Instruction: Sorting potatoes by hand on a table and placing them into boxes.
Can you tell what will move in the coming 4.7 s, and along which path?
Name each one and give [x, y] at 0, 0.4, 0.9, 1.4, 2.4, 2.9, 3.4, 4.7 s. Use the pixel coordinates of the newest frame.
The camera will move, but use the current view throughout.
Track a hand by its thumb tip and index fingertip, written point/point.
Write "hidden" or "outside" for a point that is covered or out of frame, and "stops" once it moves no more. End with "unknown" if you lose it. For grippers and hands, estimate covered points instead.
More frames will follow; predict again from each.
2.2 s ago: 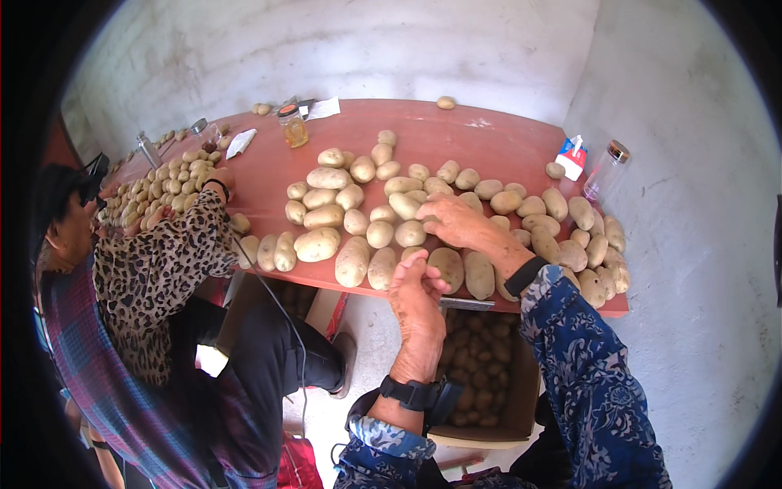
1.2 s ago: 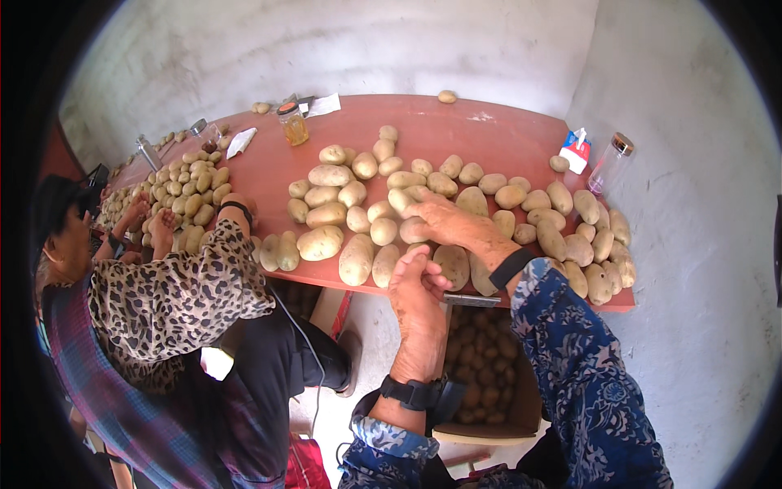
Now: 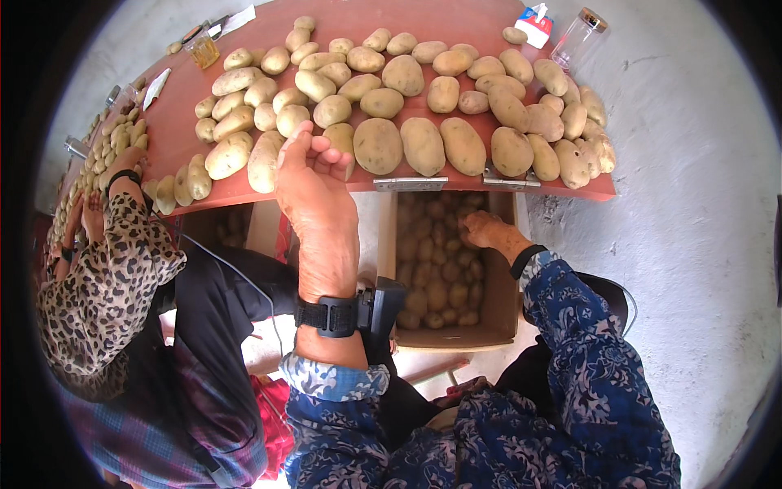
oval tan potato: hidden hidden hidden hidden hidden [448, 251] [401, 103] [359, 56]
left hand: [303, 132]/[309, 122] [310, 125]/[314, 118] [319, 128]/[324, 119] [331, 135]/[338, 128] [339, 132]/[345, 124] [323, 133]/[327, 126] stops
right hand: [466, 239]/[466, 229] [448, 255]/[447, 246] [434, 254]/[433, 246] [410, 249]/[408, 249] [414, 287]/[417, 279] [441, 264]/[435, 253] [407, 115]/[390, 96] [366, 62]/[376, 38]

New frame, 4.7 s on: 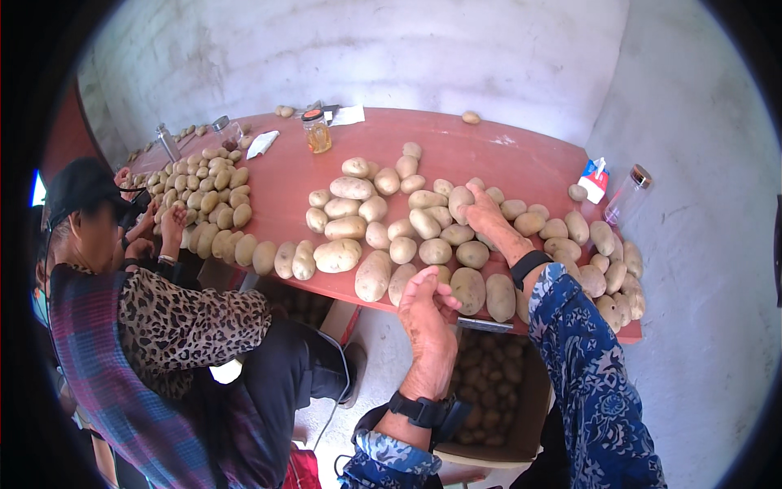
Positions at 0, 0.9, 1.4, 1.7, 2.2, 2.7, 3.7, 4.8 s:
right hand: [462, 207]/[472, 185] [481, 203]/[483, 186] [470, 295]/[462, 299] [482, 382]/[482, 382] [501, 364]/[501, 356] [512, 362]/[514, 362] [505, 378]/[506, 380] [481, 393]/[473, 390]

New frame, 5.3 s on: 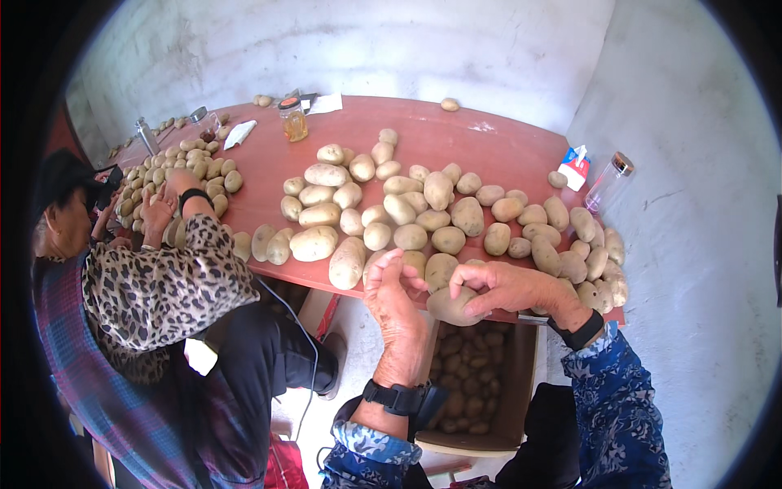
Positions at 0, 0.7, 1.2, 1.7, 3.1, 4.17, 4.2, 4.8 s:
long tan potato: [455, 306] [441, 207] [418, 186] stops
left hand: [396, 258]/[398, 251] [392, 257]/[394, 251] [392, 257]/[396, 250] [398, 256]/[402, 249] [462, 305]/[467, 306] [443, 388]/[437, 387] [444, 388]/[438, 387] [456, 392]/[449, 385]
right hand: [470, 315]/[461, 300] [455, 211]/[455, 197] [415, 191]/[417, 171] [423, 203]/[423, 182] [498, 323]/[500, 314] [515, 297]/[515, 293] [514, 298]/[515, 295] [513, 312]/[517, 310]

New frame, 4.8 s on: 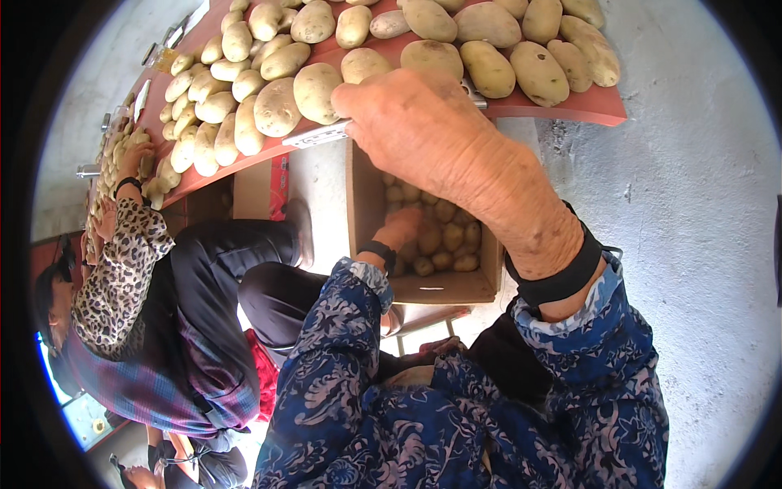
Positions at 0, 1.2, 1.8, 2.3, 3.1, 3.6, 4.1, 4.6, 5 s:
knobbly pear-shaped potato: hidden hidden [446, 233] [409, 213] [324, 211] [316, 220] [293, 207] [214, 136] [232, 112]
left hand: [430, 223]/[425, 215] [440, 224]/[435, 213] [436, 200]/[450, 194] [380, 195]/[413, 176] [290, 239]/[329, 182] [278, 252]/[331, 188] [261, 230]/[292, 177] [245, 140]/[188, 127] [255, 131]/[210, 112]
right hand: [356, 120]/[366, 113] [360, 165]/[365, 156] [343, 174]/[343, 166] [347, 171]/[341, 159] [347, 166]/[353, 154] [358, 179]/[360, 164] [368, 193]/[366, 175] [371, 193]/[370, 178] [373, 194]/[372, 181]

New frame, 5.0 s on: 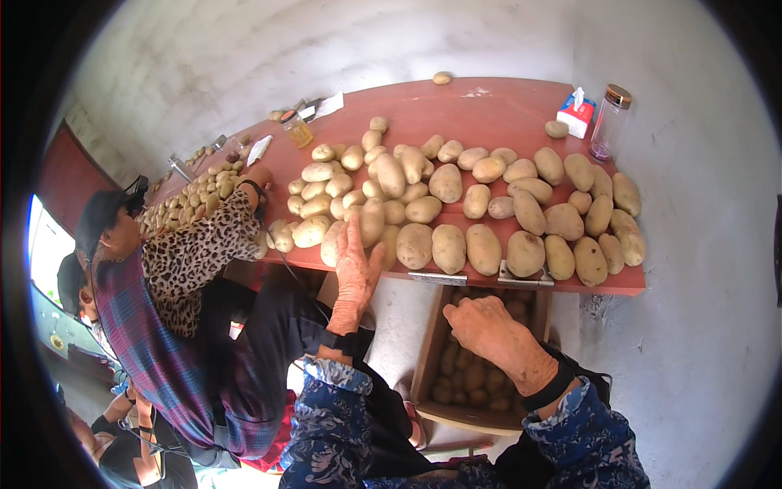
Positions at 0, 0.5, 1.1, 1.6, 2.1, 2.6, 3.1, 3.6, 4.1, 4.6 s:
large round potato: hidden hidden hidden hidden hidden hidden hidden [478, 331] [422, 263] [397, 203]
left hand: [381, 247]/[354, 212] [416, 294]/[413, 274] [500, 341]/[500, 328] [496, 362]/[500, 348] [483, 374]/[485, 367] [486, 375]/[487, 370] [481, 382]/[490, 372] [460, 331]/[476, 299] [427, 258]/[408, 236] [410, 222]/[389, 175]
right hand: [458, 329]/[460, 320] [465, 319]/[469, 310] [483, 315]/[482, 305] [495, 317]/[494, 307] [500, 312]/[497, 307] [496, 317]/[493, 310] [482, 318]/[484, 305] [474, 293]/[482, 283] [436, 262]/[439, 262] [440, 324]/[442, 309]

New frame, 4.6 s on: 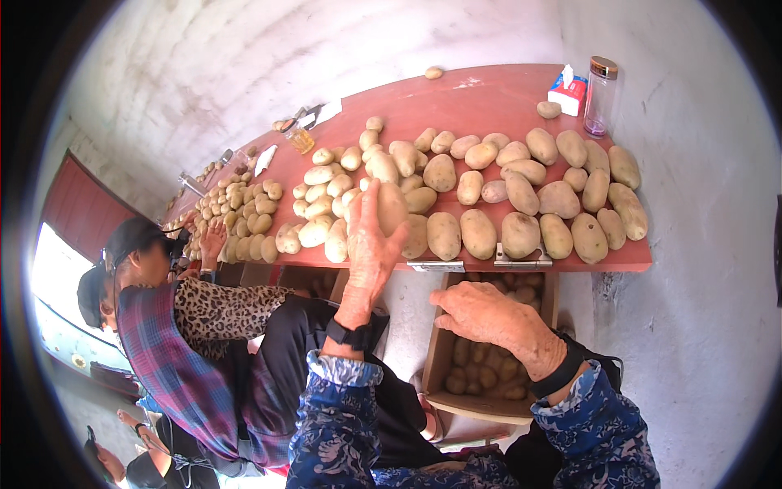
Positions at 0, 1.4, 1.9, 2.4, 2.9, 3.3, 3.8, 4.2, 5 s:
left hand: [405, 226]/[379, 184] [493, 324]/[495, 316] [521, 335]/[521, 333] [489, 356]/[482, 349] [499, 357]/[496, 352] [528, 359]/[533, 335] [526, 347]/[532, 329] [524, 354]/[527, 342] [448, 271]/[449, 257]
right hand: [443, 321]/[445, 305] [491, 292]/[496, 282] [498, 289]/[503, 280] [523, 294]/[518, 290] [519, 300]/[515, 296] [526, 308]/[519, 299] [518, 304]/[518, 301] [496, 297]/[495, 296] [495, 283]/[501, 271]

